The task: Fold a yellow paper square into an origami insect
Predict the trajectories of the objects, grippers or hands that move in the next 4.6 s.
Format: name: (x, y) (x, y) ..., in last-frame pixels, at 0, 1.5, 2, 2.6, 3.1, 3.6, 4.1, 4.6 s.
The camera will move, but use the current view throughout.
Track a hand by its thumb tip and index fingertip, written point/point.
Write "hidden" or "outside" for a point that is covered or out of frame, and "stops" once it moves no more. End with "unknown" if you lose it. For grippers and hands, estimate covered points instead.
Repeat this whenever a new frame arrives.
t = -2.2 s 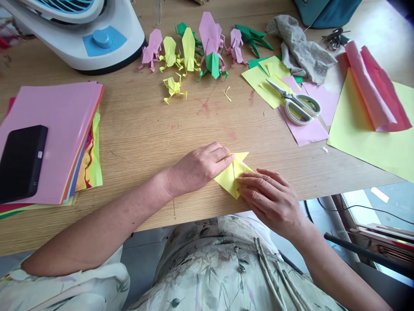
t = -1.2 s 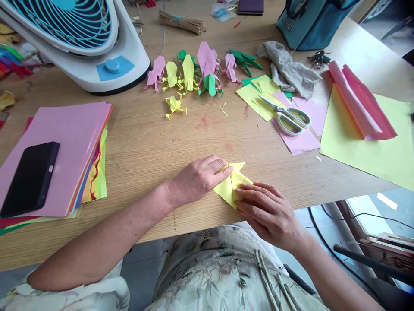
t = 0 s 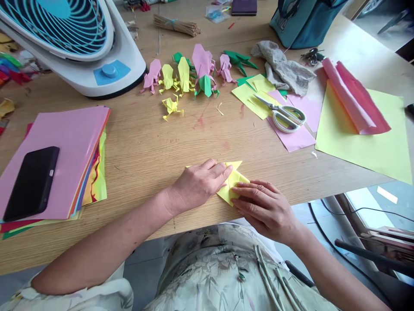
left hand: (223, 179)/(233, 168) (227, 184)/(230, 167) (227, 184)/(229, 166) (228, 186)/(228, 167) (228, 185)/(228, 165) (233, 186)/(229, 166) (234, 195)/(231, 168) (236, 202)/(231, 168)
right hand: (243, 209)/(234, 205) (242, 184)/(234, 174) (242, 186)/(232, 171) (256, 197)/(243, 179) (240, 187)/(232, 169) (253, 207)/(243, 184) (243, 215)/(234, 190) (240, 207)/(240, 176)

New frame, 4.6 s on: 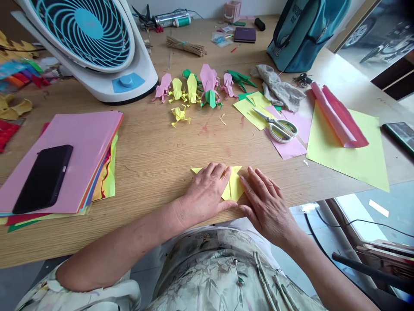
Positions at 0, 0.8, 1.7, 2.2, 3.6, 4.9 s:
folded yellow origami paper: (233, 183) (222, 175) (219, 183) (219, 178) (222, 177) (224, 182)
left hand: (236, 203)/(232, 171) (212, 164)/(215, 143) (224, 172)/(217, 160) (218, 156)/(215, 155) (224, 159)/(226, 158) (213, 184)/(216, 187)
right hand: (240, 207)/(240, 179) (237, 179)/(229, 173) (233, 184)/(228, 181) (231, 184)/(227, 180) (240, 178)/(232, 176) (240, 178)/(235, 176)

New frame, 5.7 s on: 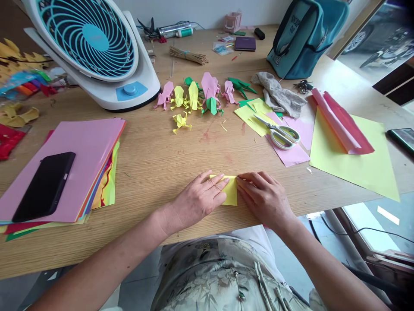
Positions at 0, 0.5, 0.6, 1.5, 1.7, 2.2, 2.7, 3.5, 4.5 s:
left hand: (219, 197)/(221, 196) (219, 198)/(220, 198) (220, 198)/(220, 198) (212, 194)/(216, 196) (207, 198)/(215, 196) (202, 200)/(215, 197) (206, 205)/(215, 201) (206, 208)/(216, 202) (210, 209)/(217, 199)
right hand: (242, 186)/(237, 184) (242, 187)/(235, 181) (242, 186)/(235, 180) (241, 186)/(234, 180) (241, 187)/(235, 179) (242, 187)/(235, 180) (241, 187)/(235, 179) (238, 193)/(227, 185) (235, 196)/(227, 186)

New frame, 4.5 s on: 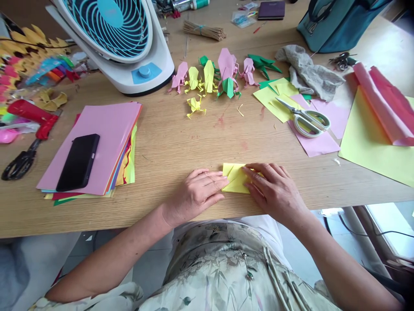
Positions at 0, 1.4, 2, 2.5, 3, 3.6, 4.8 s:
left hand: (223, 194)/(230, 184) (219, 189)/(231, 186) (220, 189)/(231, 186) (220, 190)/(231, 189) (220, 190)/(230, 192) stops
right hand: (248, 183)/(241, 172) (248, 186)/(244, 186) (243, 194)/(237, 186) (244, 193)/(236, 186) (243, 194)/(237, 187) (244, 193)/(238, 189) (240, 196)/(238, 176)

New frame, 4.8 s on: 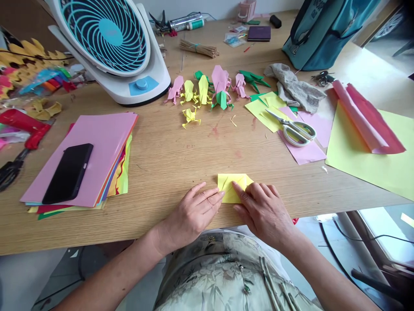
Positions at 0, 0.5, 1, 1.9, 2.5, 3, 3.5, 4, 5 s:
left hand: (213, 210)/(226, 204) (221, 212)/(229, 203) (223, 215)/(228, 204) (207, 200)/(220, 191) (234, 234)/(240, 188) (238, 228)/(242, 183) (241, 225)/(244, 180) (245, 220)/(244, 175) (237, 210)/(236, 171)
right hand: (235, 205)/(232, 185) (238, 216)/(225, 204) (230, 218)/(223, 204) (230, 216)/(225, 199) (229, 218)/(224, 208) (230, 216)/(225, 203) (230, 216)/(224, 204) (231, 215)/(224, 209) (230, 215)/(224, 206)

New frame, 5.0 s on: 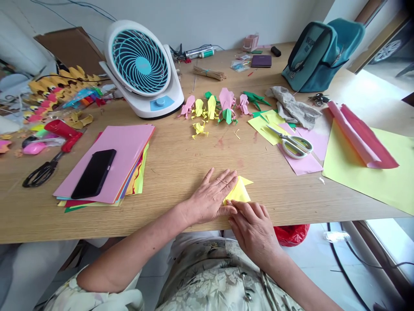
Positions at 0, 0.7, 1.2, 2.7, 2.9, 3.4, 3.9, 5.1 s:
folded yellow origami paper: (239, 189) (234, 189) (239, 190) (218, 173) (217, 173) (218, 174) (215, 173) (221, 175)
left hand: (238, 213)/(238, 178) (231, 199)/(233, 168) (240, 201)/(240, 173) (219, 155)/(214, 164) (217, 154)/(212, 164) (218, 155)/(210, 164) (216, 155)/(207, 163) (221, 157)/(215, 168)
right hand: (232, 218)/(227, 209) (232, 218)/(227, 203) (231, 217)/(227, 206) (215, 166)/(228, 173) (216, 166)/(230, 174) (217, 168)/(230, 176) (219, 167)/(225, 180) (221, 167)/(226, 166)

